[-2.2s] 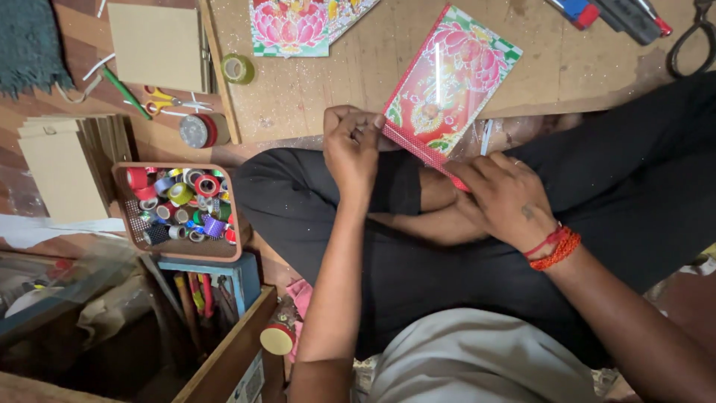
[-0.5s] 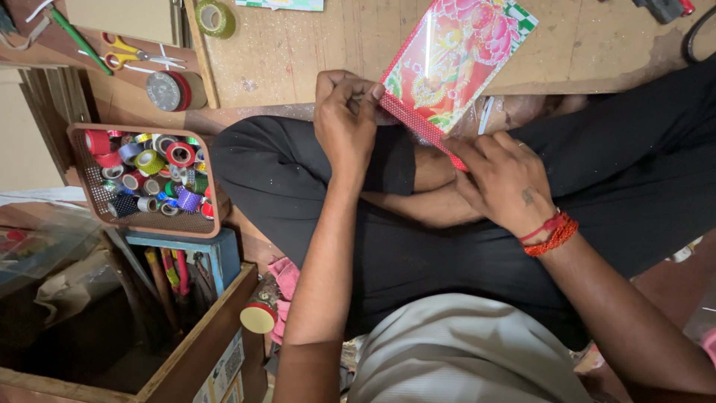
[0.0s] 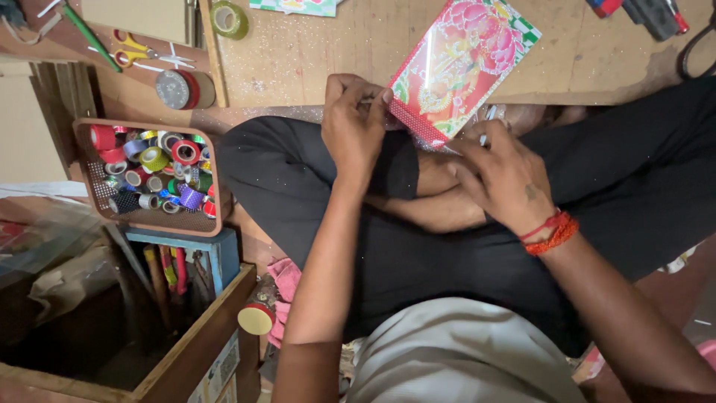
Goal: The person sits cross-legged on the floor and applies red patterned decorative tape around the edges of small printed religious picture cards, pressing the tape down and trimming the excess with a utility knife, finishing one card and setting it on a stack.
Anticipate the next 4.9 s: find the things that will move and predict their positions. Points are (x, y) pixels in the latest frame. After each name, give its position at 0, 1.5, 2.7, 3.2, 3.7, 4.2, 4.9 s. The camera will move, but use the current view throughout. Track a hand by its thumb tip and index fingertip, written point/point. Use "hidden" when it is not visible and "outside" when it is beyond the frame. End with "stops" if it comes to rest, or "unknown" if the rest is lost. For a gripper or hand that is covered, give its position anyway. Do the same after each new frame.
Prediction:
goddess picture card with red taped edges: (461, 67) (466, 60) (474, 51) (477, 47) (469, 48) (471, 64) (558, 144)
left hand: (387, 92)/(380, 93) (418, 105)/(420, 48) (406, 99)/(434, 64) (394, 102)/(437, 58) (398, 96)/(356, 75) (470, 110)/(462, 96) (454, 127)/(457, 125)
right hand: (455, 169)/(455, 142) (517, 88)/(503, 51) (454, 143)/(450, 102) (414, 106)/(442, 83) (438, 89)/(457, 70) (470, 83)/(437, 25) (559, 150)/(577, 135)

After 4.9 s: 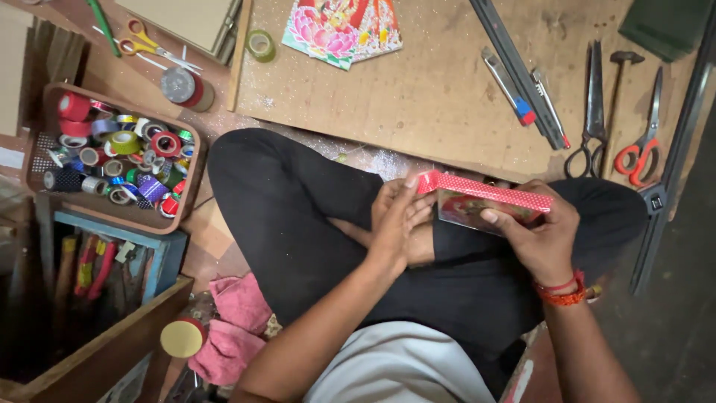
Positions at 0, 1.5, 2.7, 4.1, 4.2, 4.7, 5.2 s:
goddess picture card with red taped edges: (487, 208) (451, 102) stops
red polka-dot tape roll: (426, 181) (362, 92) (361, 85) stops
utility knife with blue and red end: (509, 87) (500, 102) (485, 147) (463, 153) stops
left hand: (412, 183)/(413, 183) (416, 90)/(350, 59) (433, 93)/(349, 53) (432, 94)/(352, 55) stops
right hand: (488, 211)/(500, 202) (498, 120)/(497, 87) (466, 131)/(479, 102) (451, 134)/(459, 113) stops

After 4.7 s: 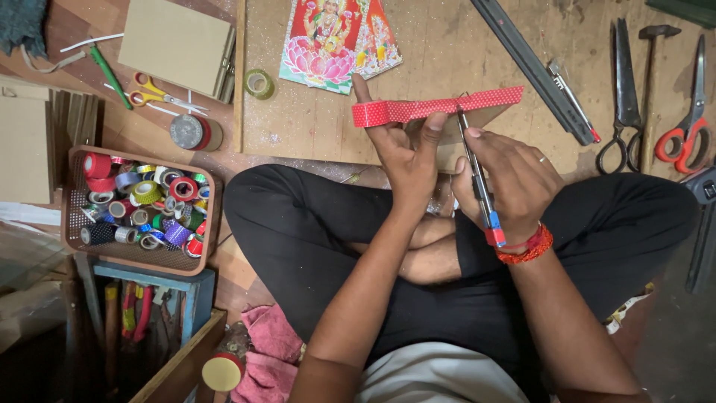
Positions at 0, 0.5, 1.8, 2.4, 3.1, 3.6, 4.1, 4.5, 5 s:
goddess picture card with red taped edges: (467, 115) (467, 117) (461, 152) (447, 151) (435, 151) (406, 140) (409, 135) (418, 142) (438, 136)
red polka-dot tape roll: (369, 114) (371, 114) (373, 112) (369, 116) (346, 112) (322, 100) (318, 101) (328, 104) (361, 112)
utility knife with blue and red end: (480, 181) (481, 182) (539, 90) stops
left hand: (441, 115)/(356, 82) (443, 115)/(357, 82) (456, 124)/(368, 75) (428, 118)/(359, 79) (406, 111)/(336, 75) (368, 99)/(310, 65) (363, 98)/(310, 69) (378, 101)/(317, 69) (420, 106)/(350, 74)
right hand: (467, 157)/(471, 134) (469, 157)/(474, 133) (474, 170)/(480, 145) (471, 165)/(474, 143) (462, 167)/(473, 152) (447, 157)/(452, 139) (447, 139)/(458, 136) (453, 147)/(468, 134) (454, 146)/(452, 122)

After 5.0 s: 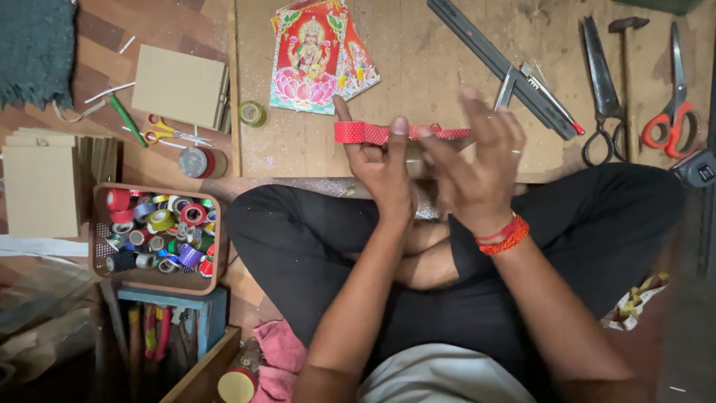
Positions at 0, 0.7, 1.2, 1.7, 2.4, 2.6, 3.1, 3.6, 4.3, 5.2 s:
goddess picture card with red taped edges: (421, 148) (414, 147) (424, 143) (428, 134) (438, 140) (441, 144) (434, 150) (436, 152) (421, 203) (428, 214)
red polka-dot tape roll: (349, 132) (361, 152) (364, 146) (360, 134) (365, 142) (368, 144) (369, 147) (367, 143) (339, 144) (347, 166)
left hand: (401, 122)/(337, 99) (410, 151)/(343, 124) (412, 147)/(347, 115) (408, 137)/(343, 108) (415, 145)/(348, 111) (417, 147)/(352, 113) (420, 153)/(354, 115) (418, 150)/(357, 109) (348, 141)/(357, 148) (381, 173)/(347, 144)
right hand: (437, 155)/(429, 134) (417, 155)/(399, 136) (425, 151)/(424, 135) (450, 130)/(442, 119) (451, 143)/(456, 127) (450, 152)/(452, 125) (451, 151)/(448, 135) (447, 154)/(455, 139) (461, 213)/(465, 202) (470, 216)/(474, 207)

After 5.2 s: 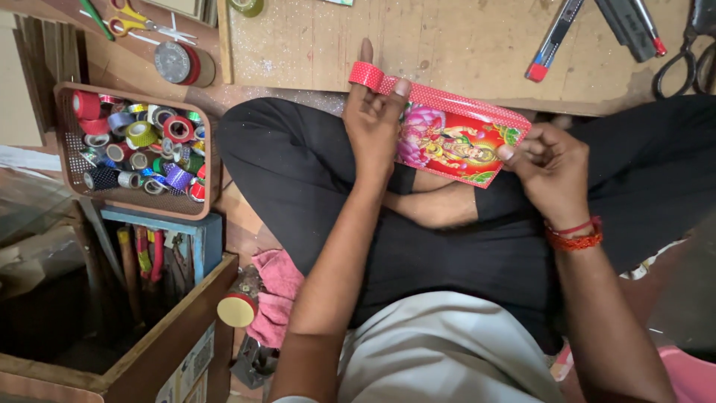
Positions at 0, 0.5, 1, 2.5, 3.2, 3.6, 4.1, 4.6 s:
goddess picture card with red taped edges: (456, 142) (459, 140) (462, 138) (452, 50) (478, 46) (464, 46) (459, 48) (444, 54)
red polka-dot tape roll: (366, 76) (370, 78) (373, 79) (357, 15) (352, 19) (353, 21) (361, 30) (357, 32)
left hand: (407, 87)/(368, 47) (411, 88)/(371, 46) (414, 87)/(371, 45) (424, 24)/outside (411, 10)/outside (416, 31)/outside (411, 50)/outside (427, 51)/outside
right hand: (504, 147)/(510, 137) (506, 149)/(511, 144) (536, 104)/(516, 107) (462, 27)/(481, 26) (440, 80)/(438, 18) (511, 69)/(519, 17) (401, 38)/(396, 17) (485, 50)/(479, 30)

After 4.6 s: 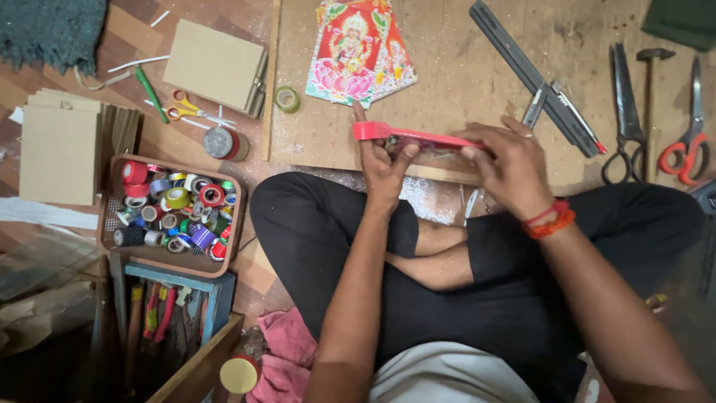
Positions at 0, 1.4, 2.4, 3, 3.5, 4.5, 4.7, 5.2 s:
goddess picture card with red taped edges: (434, 150) (457, 216) (473, 214) (482, 216) (486, 200) (473, 145) (477, 152) (469, 162)
red polka-dot tape roll: (366, 131) (385, 159) (402, 161) (413, 160) (414, 145) (389, 114) (390, 108) (383, 117)
utility knife with blue and red end: (534, 110) (534, 110) (534, 110) (534, 110) (534, 110) (534, 110) (534, 110) (520, 97)
left hand: (421, 147)/(355, 105) (428, 171)/(385, 133) (446, 169)/(394, 131) (458, 168)/(407, 128) (480, 169)/(405, 115) (446, 110)/(382, 77) (446, 113)/(383, 74) (451, 140)/(379, 89)
right hand: (466, 149)/(460, 135) (474, 223)/(477, 201) (516, 189)/(510, 182) (486, 191)/(462, 154) (493, 192)/(504, 136) (522, 168)/(514, 128) (553, 154)/(564, 128) (512, 98)/(515, 81)

